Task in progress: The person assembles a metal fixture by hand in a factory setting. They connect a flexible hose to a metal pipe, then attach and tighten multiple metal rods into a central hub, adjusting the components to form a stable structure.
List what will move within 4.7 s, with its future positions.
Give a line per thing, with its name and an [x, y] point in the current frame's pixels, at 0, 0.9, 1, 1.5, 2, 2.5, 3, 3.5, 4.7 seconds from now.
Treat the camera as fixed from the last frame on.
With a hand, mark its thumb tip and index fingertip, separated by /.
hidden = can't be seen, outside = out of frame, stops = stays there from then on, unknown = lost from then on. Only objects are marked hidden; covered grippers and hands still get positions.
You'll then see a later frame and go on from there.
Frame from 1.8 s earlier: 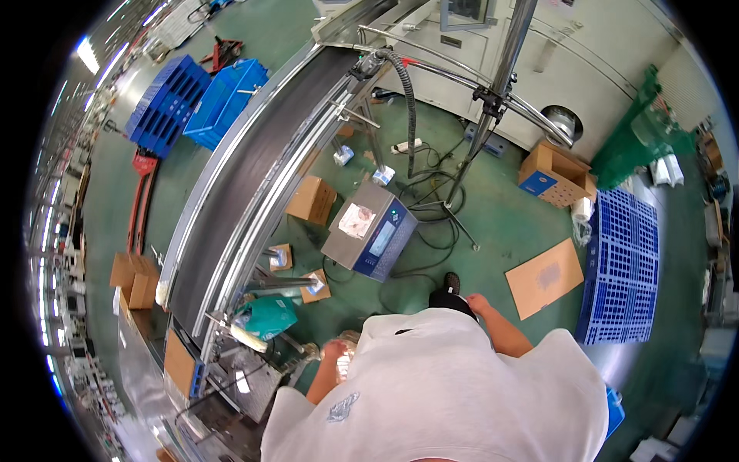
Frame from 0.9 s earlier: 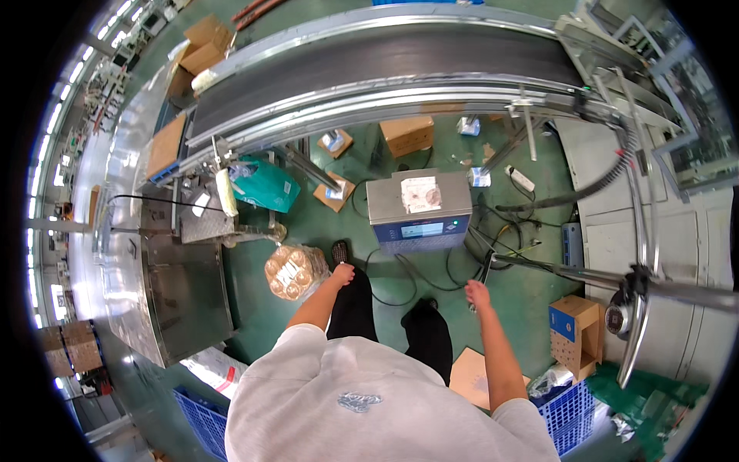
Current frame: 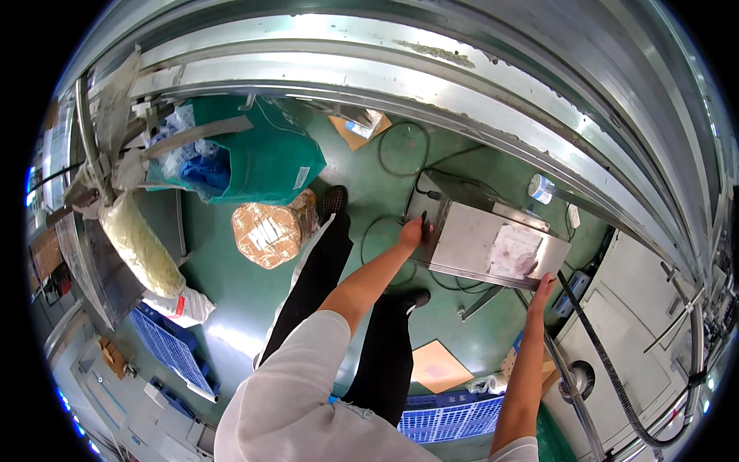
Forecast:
steel inkjet printer unit with blue panel: [491, 240] [403, 225] [396, 224] [405, 254] stops
chrome rod stand with black hub: [583, 416] [583, 416] [583, 416] [583, 416] [596, 440] [563, 419] [556, 435] outside [618, 402]
left hand: [419, 218]/[423, 227] [341, 196]/[346, 200] [329, 191]/[337, 194] [319, 259]/[322, 258] [542, 378]/[535, 378] [557, 367]/[553, 370] [537, 362]/[535, 364] [540, 387]/[536, 391] [555, 288]/[559, 293]
right hand: [550, 273]/[552, 270] [453, 254]/[474, 258] [439, 255]/[473, 262] [486, 366]/[480, 358] [593, 428]/[598, 426] [578, 415]/[574, 419] [567, 434]/[566, 435] [566, 450]/[565, 451] [613, 381]/[610, 385]

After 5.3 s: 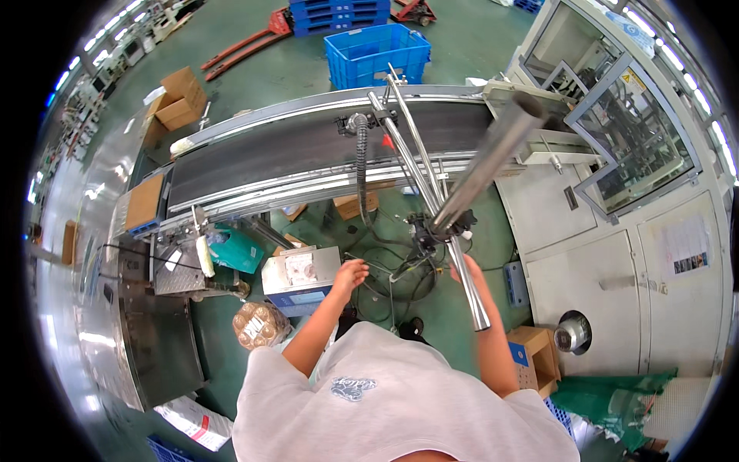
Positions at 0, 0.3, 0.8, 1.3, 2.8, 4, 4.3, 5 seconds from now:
chrome rod stand with black hub: [441, 228] [441, 228] [441, 228] [441, 229] [435, 209] stops
metal print head with ribbed black hose: [360, 127] [360, 127] [360, 127] [360, 127] [376, 134] [376, 140] [372, 140] [362, 153]
left hand: [358, 265]/[362, 261] [379, 248]/[383, 243] [405, 255]/[404, 240] [417, 233]/[409, 220] [363, 118]/[350, 126] [357, 123]/[350, 132] [355, 119]/[346, 133] [351, 116]/[348, 128]
right hand: [451, 271]/[454, 255] [497, 258]/[485, 259] [472, 265]/[472, 265] [459, 280]/[470, 273] [349, 128]/[374, 133] [353, 128]/[370, 135] [353, 128]/[365, 129] [351, 127]/[360, 130]

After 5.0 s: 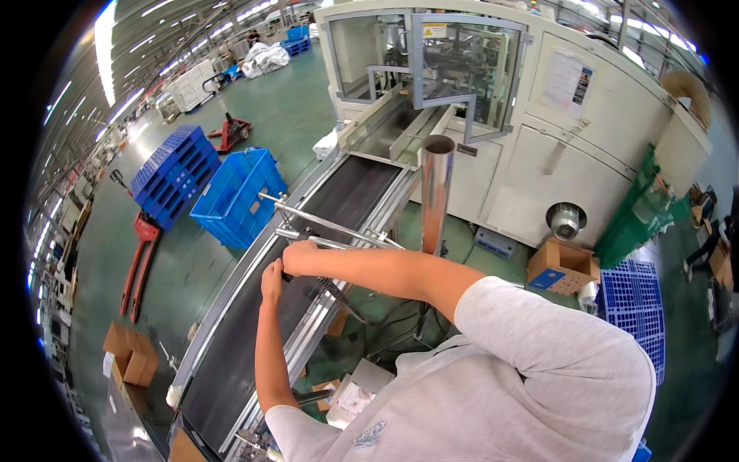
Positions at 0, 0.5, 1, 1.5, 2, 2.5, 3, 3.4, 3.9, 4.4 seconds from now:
metal print head with ribbed black hose: [318, 280] [321, 273] [295, 271] [303, 269] [302, 269] [304, 268] [304, 267] [302, 268] [311, 260] [314, 241]
left hand: [280, 260]/[285, 270] [280, 266]/[285, 274] [283, 264]/[275, 280] [279, 275]/[281, 264] [282, 259]/[275, 278] [280, 270]/[276, 254] [285, 248]/[273, 269] [281, 257]/[277, 279] [274, 263]/[300, 256] [284, 252]/[301, 252]
right hand: [290, 268]/[298, 264] [290, 270]/[300, 261] [291, 269]/[293, 267] [291, 269]/[297, 264] [291, 269]/[298, 265] [295, 267]/[300, 264] [291, 267]/[299, 261] [292, 268]/[300, 262] [286, 269]/[301, 261] [296, 261]/[309, 252]

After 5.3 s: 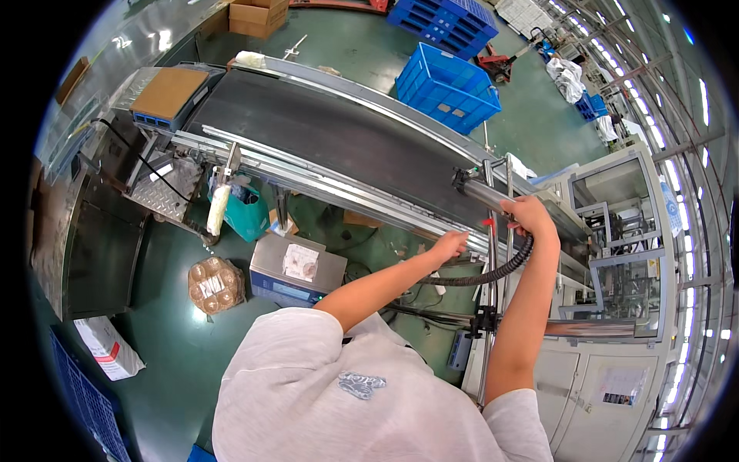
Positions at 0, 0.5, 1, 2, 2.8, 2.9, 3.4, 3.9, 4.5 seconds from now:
metal print head with ribbed black hose: [512, 210] [522, 212] [527, 201] [527, 204] [519, 206] [516, 202] [505, 196] [511, 210] [507, 200]
left hand: [467, 232]/[466, 239] [470, 286]/[472, 281] [493, 286]/[478, 291] [498, 290]/[477, 299] [449, 177]/[448, 164] [451, 155]/[442, 154] [461, 169]/[467, 167] [473, 180]/[460, 174] [449, 170]/[437, 160]
right hand: [502, 203]/[507, 215] [522, 205]/[539, 197] [530, 306]/[547, 288] [512, 212]/[521, 199] [504, 198]/[517, 194] [498, 195]/[513, 189] [501, 195]/[514, 190] [504, 210]/[516, 201] [498, 196]/[511, 188]

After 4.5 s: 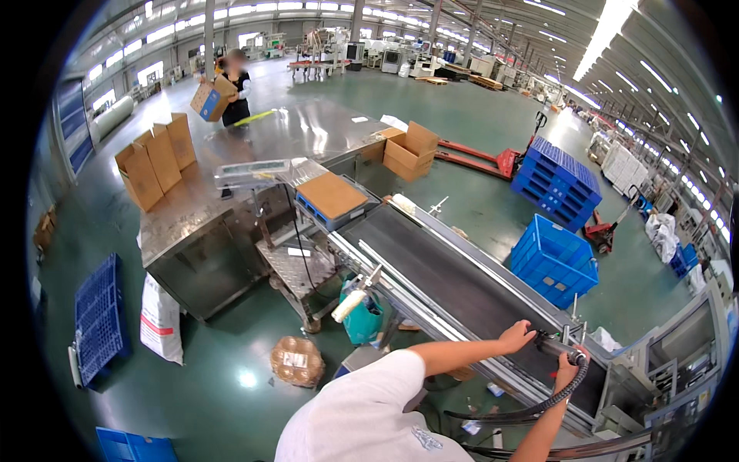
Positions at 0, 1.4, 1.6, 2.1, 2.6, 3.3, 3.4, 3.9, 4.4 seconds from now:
left hand: [535, 332]/[528, 324] [344, 412]/[342, 412] [341, 420]/[339, 420] [343, 415]/[341, 415] [342, 408]/[340, 406] [298, 308]/[301, 311] [370, 347]/[373, 347] [515, 336]/[516, 328] [547, 333]/[539, 333]

